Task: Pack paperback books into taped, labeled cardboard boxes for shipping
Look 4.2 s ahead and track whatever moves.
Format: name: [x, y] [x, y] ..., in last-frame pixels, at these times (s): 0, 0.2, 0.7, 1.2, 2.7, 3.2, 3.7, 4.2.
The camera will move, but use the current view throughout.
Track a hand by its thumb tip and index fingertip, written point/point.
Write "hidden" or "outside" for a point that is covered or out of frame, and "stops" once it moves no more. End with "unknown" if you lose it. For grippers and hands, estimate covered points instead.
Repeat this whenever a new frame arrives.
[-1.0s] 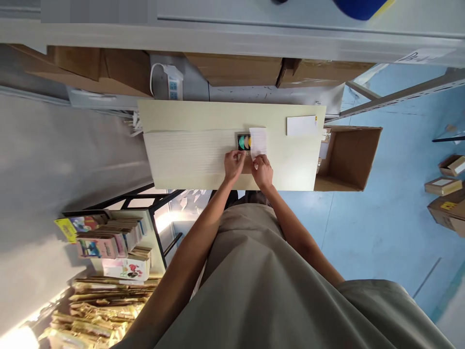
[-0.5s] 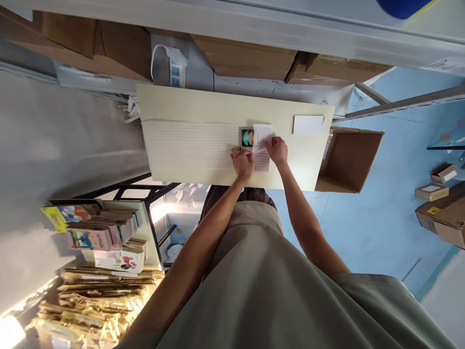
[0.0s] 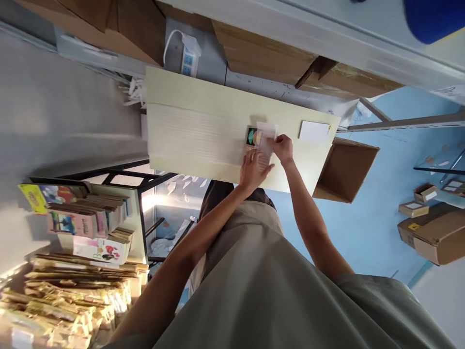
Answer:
translucent white cushioning wrap sheet: [212, 139] [211, 137] [200, 136] [201, 138] [219, 140] stops
yellow and black utility knife: hidden outside outside outside outside outside outside [240, 31]
left hand: [271, 163]/[262, 153] [267, 168]/[265, 151] [248, 167]/[247, 162] [233, 163]/[236, 169] outside unknown
right hand: [266, 137]/[272, 141] [268, 137]/[272, 134] [253, 142]/[253, 135] [228, 125]/[230, 123] outside outside outside [209, 36]/outside

